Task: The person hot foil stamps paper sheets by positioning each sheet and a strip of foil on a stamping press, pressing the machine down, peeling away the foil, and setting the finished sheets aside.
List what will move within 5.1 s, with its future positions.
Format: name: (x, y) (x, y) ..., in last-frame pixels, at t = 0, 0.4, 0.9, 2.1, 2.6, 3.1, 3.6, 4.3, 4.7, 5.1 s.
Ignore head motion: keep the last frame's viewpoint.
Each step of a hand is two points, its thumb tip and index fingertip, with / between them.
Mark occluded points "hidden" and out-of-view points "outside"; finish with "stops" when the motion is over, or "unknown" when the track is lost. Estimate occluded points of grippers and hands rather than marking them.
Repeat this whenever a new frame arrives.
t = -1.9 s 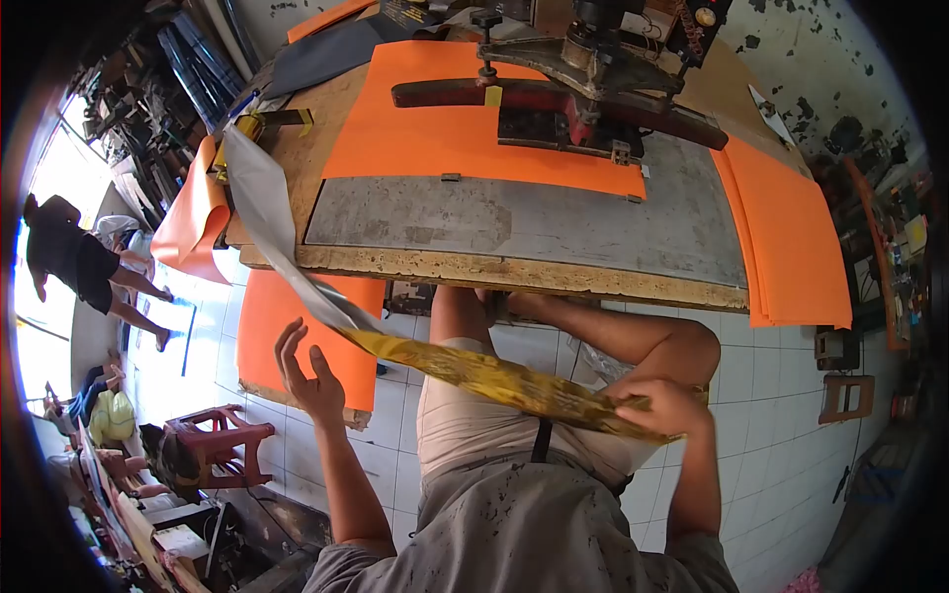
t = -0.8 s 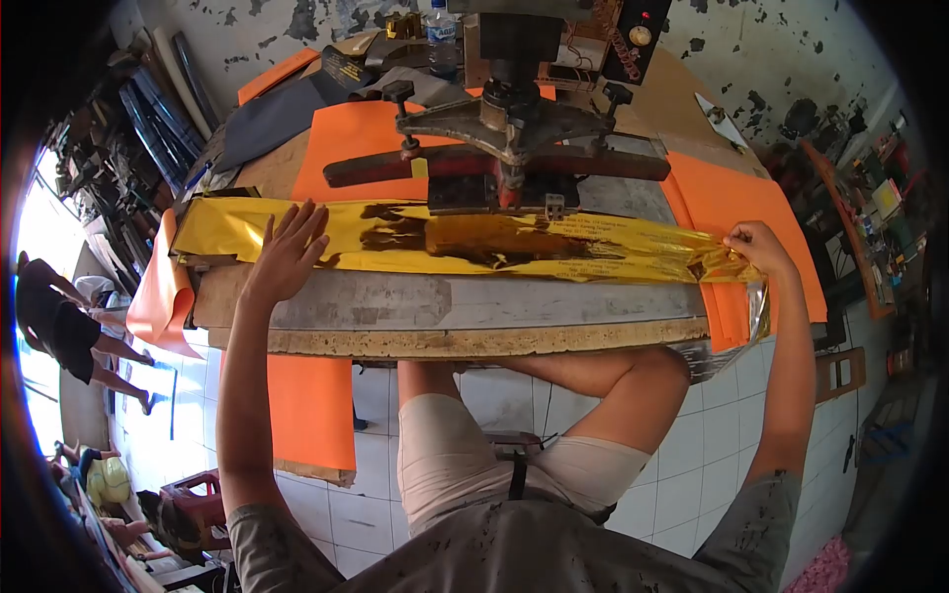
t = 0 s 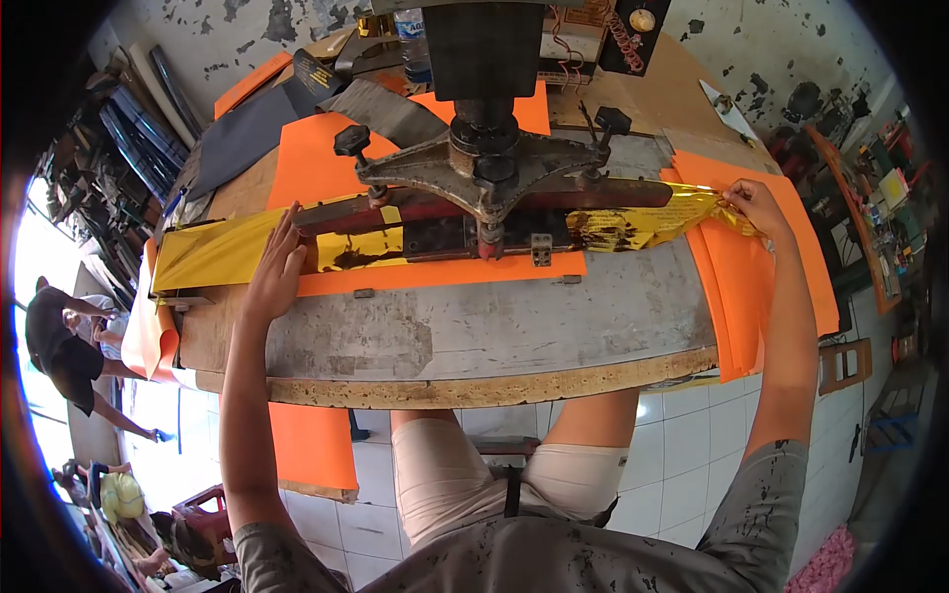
gold foil strip: (393, 242) (394, 241) (389, 244) (384, 243) (391, 239) (387, 246) (384, 354) (402, 396) (408, 379) (408, 369)
left hand: (296, 249)/(299, 214) (298, 243)/(307, 226) (299, 246)/(301, 207) (367, 410)/(325, 387) (370, 416)/(330, 391) (370, 417)/(330, 392) (512, 486)/(494, 437) (568, 487)/(590, 450) (569, 481)/(593, 456) (571, 481)/(593, 459)
right hand: (726, 193)/(728, 199) (727, 193)/(730, 201) (727, 196)/(729, 200) (604, 304)/(609, 275) (601, 275)/(599, 250) (606, 278)/(606, 249) (638, 421)/(639, 395) (612, 505)/(642, 458) (645, 449)/(652, 411) (643, 437)/(643, 425)

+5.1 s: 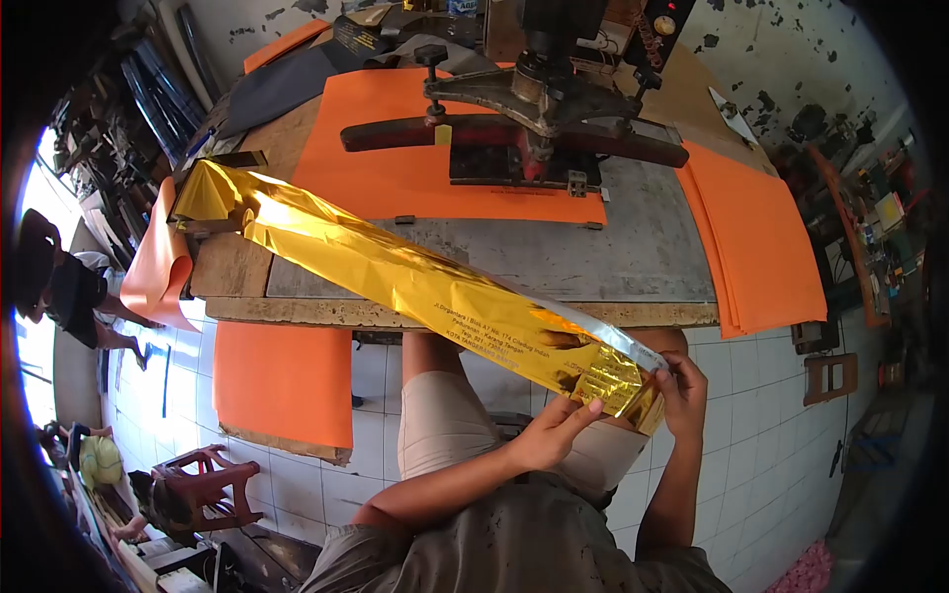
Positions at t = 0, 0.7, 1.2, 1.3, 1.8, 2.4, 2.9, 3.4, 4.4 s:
gold foil strip: (437, 296) (325, 450) (308, 452) (311, 448) (371, 463) stops
orange paper sheet: (433, 160) (433, 160) (433, 160) (433, 160) (433, 160) (433, 160) (426, 148) (426, 145) (458, 290)
left hand: (594, 406)/(611, 390) (285, 429)/(284, 399) (225, 438)/(217, 424) (228, 439)/(222, 425) (184, 385)/(179, 366) (309, 207)/(287, 194) (312, 201)/(288, 196) (291, 175)/(271, 159) (290, 379)/(264, 350)
right hand: (657, 370)/(655, 364) (524, 454)/(514, 423) (596, 396)/(595, 380) (614, 390)/(616, 372) (659, 292)/(663, 282) (587, 212)/(600, 211) (591, 203)/(598, 202) (605, 190)/(611, 185) (627, 381)/(627, 349)

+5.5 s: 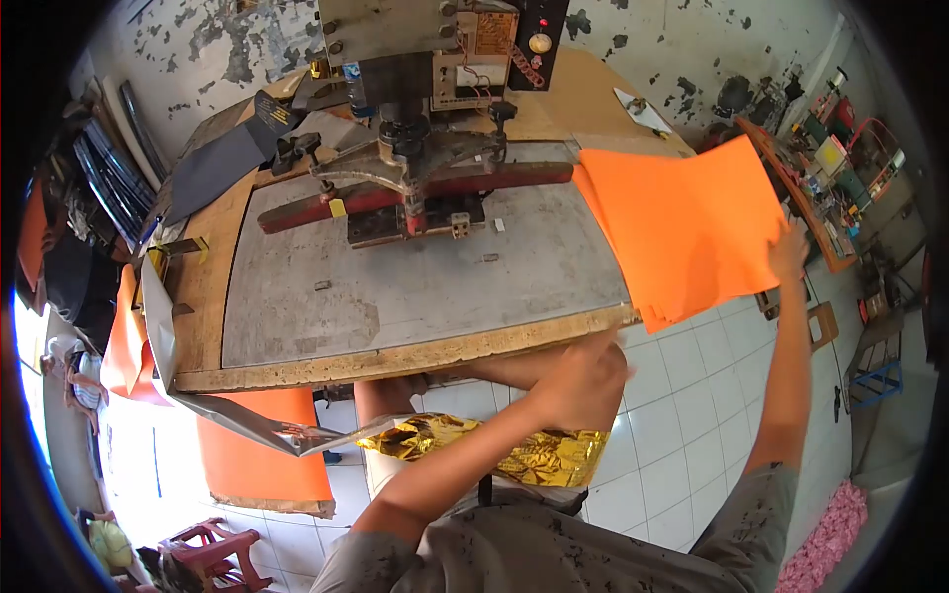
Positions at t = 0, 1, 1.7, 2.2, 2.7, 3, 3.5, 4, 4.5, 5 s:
orange paper sheet: (264, 452) (252, 452) (259, 454) (250, 478) (364, 389) (394, 415) (401, 359) (346, 229) stops
left hand: (626, 384)/(625, 341) (311, 438)/(295, 432) (239, 479)/(249, 477) (323, 533)/(306, 517) (228, 514)/(221, 493) (282, 440)/(275, 424) (261, 364)/(256, 335) (255, 228)/(257, 221) (249, 210)/(241, 203) (246, 217)/(236, 205)
right hand: (769, 243)/(779, 217) (687, 283)/(702, 249) (458, 425)/(451, 389) (278, 527)/(266, 499) (511, 387)/(493, 334) (583, 361)/(597, 314) (561, 282)/(554, 257) (497, 180)/(492, 171) (481, 170)/(484, 163) (487, 175)/(492, 166)

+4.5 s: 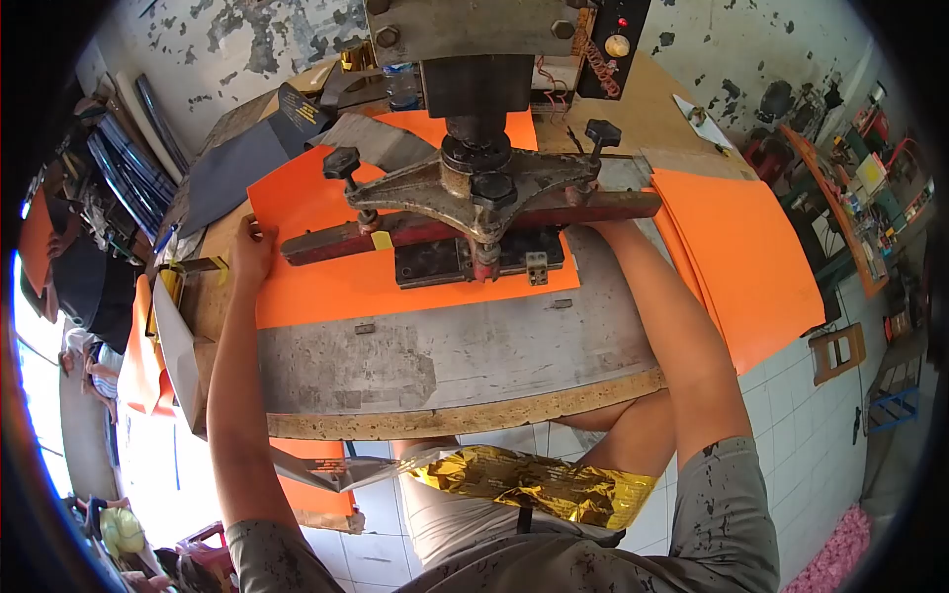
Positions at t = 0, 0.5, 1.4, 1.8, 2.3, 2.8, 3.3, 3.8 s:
left hand: (273, 225)/(264, 216) (270, 233)/(258, 218) (330, 355)/(316, 322) (333, 356)/(319, 323) (339, 360)/(334, 324) (338, 360)/(333, 322) (341, 360)/(344, 327) (370, 375)/(365, 335)
right hand: (552, 195)/(554, 187) (555, 198)/(560, 187) (569, 341)/(566, 293) (571, 336)/(571, 292) (579, 327)/(577, 286) (576, 328)/(575, 286) (574, 329)/(573, 285) (582, 333)/(576, 300)

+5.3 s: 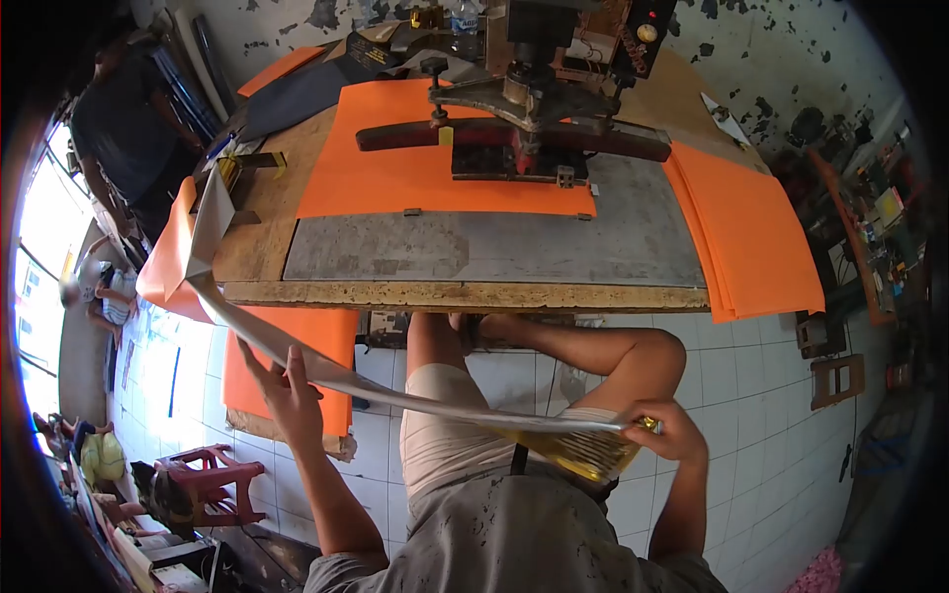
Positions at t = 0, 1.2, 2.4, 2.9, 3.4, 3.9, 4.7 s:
gold foil strip: (378, 394) (476, 247) (455, 205) (443, 217) (445, 199) (449, 185) (460, 186)
left hand: (290, 351)/(242, 334) (314, 201)/(309, 176) (342, 180)/(332, 162) unknown
right hand: (626, 433)/(628, 428) (741, 291)/(745, 302) (688, 174)/(696, 180) (688, 175)/(695, 180) (708, 160)/(715, 161) (628, 255)/(636, 240) (617, 229)/(616, 202)

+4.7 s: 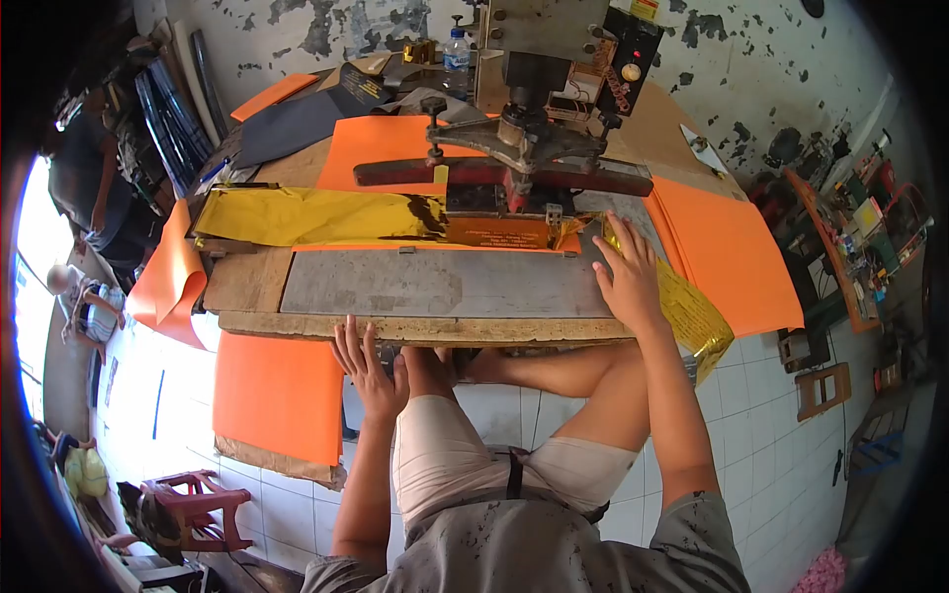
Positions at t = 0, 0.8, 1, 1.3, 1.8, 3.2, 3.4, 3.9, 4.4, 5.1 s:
gold foil strip: (452, 225) (452, 232) (461, 246) (453, 301) (440, 323) (426, 334) (390, 350) (301, 466) (322, 440) (384, 409)
orange paper sheet: (415, 151) (415, 151) (415, 151) (415, 151) (415, 151) (415, 151) (415, 151) (415, 151) (415, 151) (429, 189)
left hand: (396, 355)/(369, 322) (537, 389)/(534, 347) (602, 378)/(592, 325) (610, 398)/(610, 364) (585, 423)/(597, 409) (520, 422)/(521, 382) (391, 406)/(397, 374) (202, 439)/(198, 418) (229, 410)/(209, 409) (322, 238)/(299, 227)
right hand: (600, 266)/(600, 240) (640, 288)/(647, 257) (656, 334)/(663, 302) (635, 413)/(638, 389) (636, 404)/(647, 374) (615, 387)/(619, 395) (567, 427)/(569, 424) (557, 403)/(556, 392) (633, 374)/(629, 377) (566, 244)/(581, 244)

